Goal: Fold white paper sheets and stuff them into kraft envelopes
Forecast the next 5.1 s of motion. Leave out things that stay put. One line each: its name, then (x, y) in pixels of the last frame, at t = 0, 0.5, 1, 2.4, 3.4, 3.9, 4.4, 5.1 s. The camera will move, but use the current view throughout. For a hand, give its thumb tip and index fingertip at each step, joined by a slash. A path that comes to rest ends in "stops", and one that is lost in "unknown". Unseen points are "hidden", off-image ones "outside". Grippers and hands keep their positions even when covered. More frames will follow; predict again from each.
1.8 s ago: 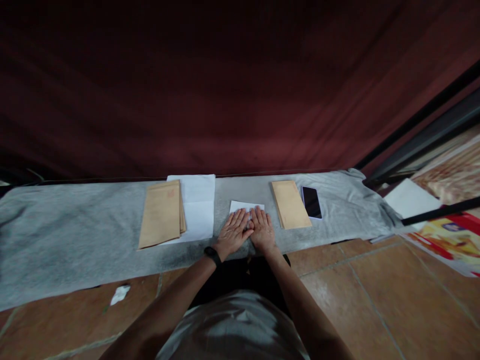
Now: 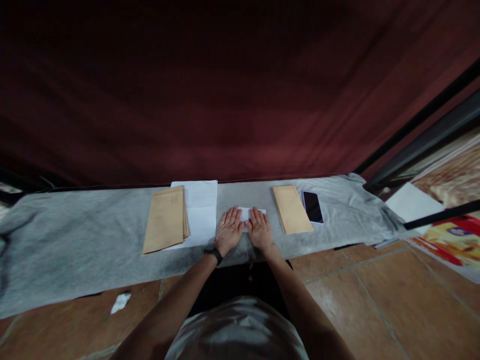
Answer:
folded white paper: (249, 220) (249, 220) (248, 220) (248, 209) (247, 224) stops
left hand: (241, 225)/(240, 212) (243, 226)/(239, 212) (248, 231)/(251, 223) (244, 218)/(242, 221) (249, 233)/(252, 220) (244, 225)/(241, 212) (249, 236)/(250, 221) (244, 239)/(244, 223)
right hand: (248, 223)/(250, 212) (259, 227)/(264, 214) (266, 226)/(264, 216) (265, 220)/(264, 214) (252, 229)/(250, 219) (256, 228)/(259, 215) (256, 228)/(258, 216) (245, 236)/(246, 223)

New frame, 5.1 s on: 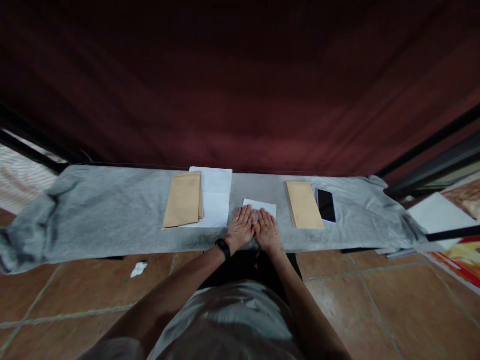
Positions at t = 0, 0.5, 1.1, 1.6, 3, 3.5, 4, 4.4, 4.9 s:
left hand: (254, 227)/(255, 212) (256, 226)/(255, 211) (261, 215)/(261, 204) (252, 222)/(252, 209) (245, 219)/(235, 202) (246, 221)/(255, 205) (262, 237)/(262, 221) (264, 237)/(266, 222) (259, 233)/(262, 220)
right hand: (256, 224)/(257, 212) (266, 228)/(270, 215) (266, 227)/(270, 214) (266, 227)/(270, 214) (272, 207)/(273, 211) (281, 206)/(270, 206) (275, 220)/(275, 209) (267, 222)/(267, 211) (261, 229)/(264, 216)

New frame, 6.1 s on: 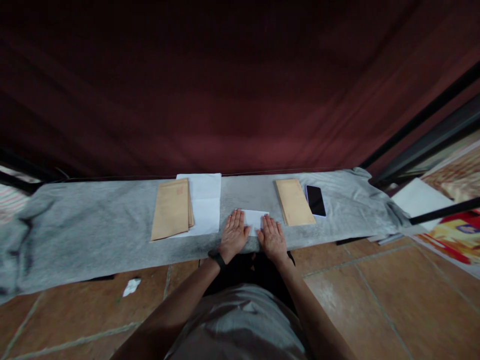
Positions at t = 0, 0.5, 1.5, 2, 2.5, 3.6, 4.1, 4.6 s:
kraft envelope: (171, 209) (171, 209) (171, 209) (171, 209) (171, 209) (171, 209) (167, 211) (159, 223)
left hand: (248, 228)/(243, 213) (243, 236)/(241, 221) (243, 244)/(241, 226) (246, 229)/(244, 215) (247, 230)/(243, 215) (246, 233)/(245, 220) (175, 215)/(152, 210) (152, 228)/(148, 227)
right hand: (259, 232)/(263, 218) (258, 232)/(261, 219) (262, 241)/(266, 226) (256, 229)/(258, 217) (267, 222)/(270, 216) (248, 226)/(248, 215) stops

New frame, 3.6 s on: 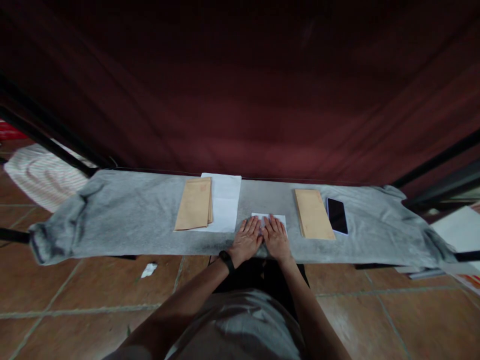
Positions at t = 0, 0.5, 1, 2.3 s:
kraft envelope: (194, 204) (191, 205) (184, 214) (239, 227)
left hand: (261, 237)/(261, 224) (198, 210)/(179, 202) (178, 218)/(175, 217) (248, 242)/(244, 237)
right hand: (264, 230)/(264, 219) (264, 231)/(265, 219) (264, 231)/(265, 219) (268, 242)/(265, 238)

